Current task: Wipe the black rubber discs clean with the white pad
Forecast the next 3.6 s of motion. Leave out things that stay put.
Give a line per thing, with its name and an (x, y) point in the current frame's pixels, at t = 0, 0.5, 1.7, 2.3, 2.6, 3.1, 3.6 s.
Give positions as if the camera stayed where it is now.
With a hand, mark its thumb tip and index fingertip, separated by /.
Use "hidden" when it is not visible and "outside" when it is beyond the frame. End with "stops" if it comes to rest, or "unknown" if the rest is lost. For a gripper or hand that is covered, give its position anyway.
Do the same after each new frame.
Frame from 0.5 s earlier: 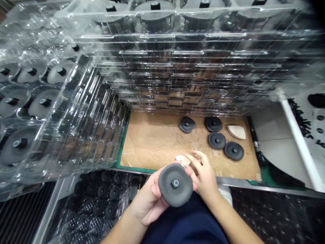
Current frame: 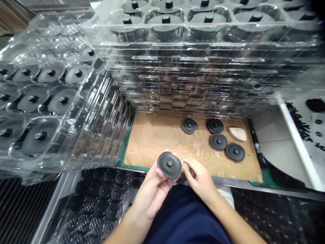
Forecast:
black rubber disc: (169, 165) (175, 172) (175, 165) (161, 154) (162, 157) (166, 163) (167, 161)
white wedge-shaped pad: (182, 167) (185, 190) (183, 186) (187, 158) (181, 161) (180, 180) (180, 179)
left hand: (162, 167)/(169, 154) (183, 180)/(180, 157) (173, 173)/(170, 149) (156, 157)/(157, 143) (159, 162)/(157, 145) (168, 170)/(161, 149) (166, 167)/(162, 148)
right hand: (187, 163)/(182, 159) (182, 185)/(168, 183) (194, 178)/(180, 174) (185, 160)/(185, 153) (182, 168)/(176, 159) (182, 178)/(172, 171) (182, 176)/(175, 166)

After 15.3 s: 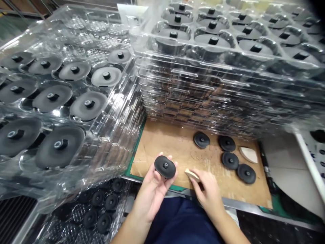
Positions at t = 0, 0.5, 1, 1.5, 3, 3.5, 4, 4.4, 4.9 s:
white wedge-shaped pad: (192, 175) (201, 202) (217, 187) (231, 175) (180, 185) (218, 226) (229, 180) (209, 183) (238, 179)
black rubber disc: (165, 167) (193, 183) (225, 205) (232, 217) (191, 181) (208, 208) (227, 206) (218, 194) (216, 200)
left hand: (157, 169)/(162, 155) (203, 192)/(195, 168) (235, 211)/(222, 185) (245, 237)/(230, 195) (198, 207)/(193, 180) (211, 227)/(201, 181) (237, 227)/(219, 180) (215, 203)/(209, 175) (222, 213)/(208, 178)
right hand: (193, 177)/(190, 171) (202, 200)/(189, 187) (246, 206)/(228, 192) (244, 183)/(228, 170) (201, 208)/(184, 194) (222, 228)/(209, 226) (245, 185)/(232, 183) (212, 184)/(205, 177) (243, 182)/(233, 169)

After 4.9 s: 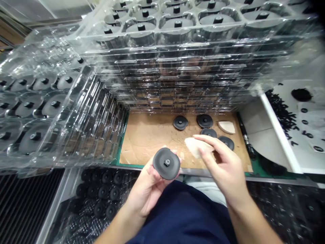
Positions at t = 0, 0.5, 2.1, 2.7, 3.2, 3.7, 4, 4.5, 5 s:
white wedge-shaped pad: (196, 146) (192, 172) (126, 185) (163, 144) (139, 176) (164, 143) (170, 150) (181, 163) (170, 161)
black rubber disc: (167, 163) (160, 166) (156, 170) (146, 158) (143, 164) (157, 172) (165, 172) (177, 177) (173, 181)
left hand: (161, 169)/(167, 149) (155, 176)/(159, 149) (156, 173)/(164, 158) (140, 162)/(149, 150) (145, 173)/(150, 151) (154, 181)/(164, 156) (164, 178)/(170, 154) (175, 181)/(184, 162) (168, 183)/(183, 159)
right hand: (196, 147)/(189, 138) (195, 169)/(188, 161) (144, 174)/(130, 171) (162, 148)/(157, 139) (146, 173)/(135, 168) (176, 146)/(162, 146) (186, 165)/(178, 164) (186, 163)/(170, 167) (182, 179)/(162, 181)

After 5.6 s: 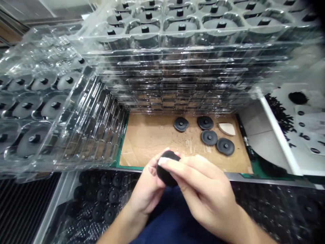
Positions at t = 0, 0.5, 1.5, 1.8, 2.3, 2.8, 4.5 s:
white wedge-shaped pad: (164, 162) (186, 162) (172, 168) (180, 163) (193, 155) hidden hidden
black rubber disc: (169, 169) (158, 159) (160, 166) (158, 174) (158, 173) (164, 182) hidden
left hand: (166, 181)/(167, 151) (155, 164)/(159, 147) (162, 177)/(167, 151) (165, 176)/(170, 159) (158, 181)/(169, 160) (156, 186)/(170, 158) unknown
right hand: (188, 178)/(169, 171) (184, 161)/(178, 158) (179, 170)/(166, 166) (167, 154)/(152, 158) (190, 159)/(184, 152) (169, 168)/(152, 168) (157, 162)/(145, 166)

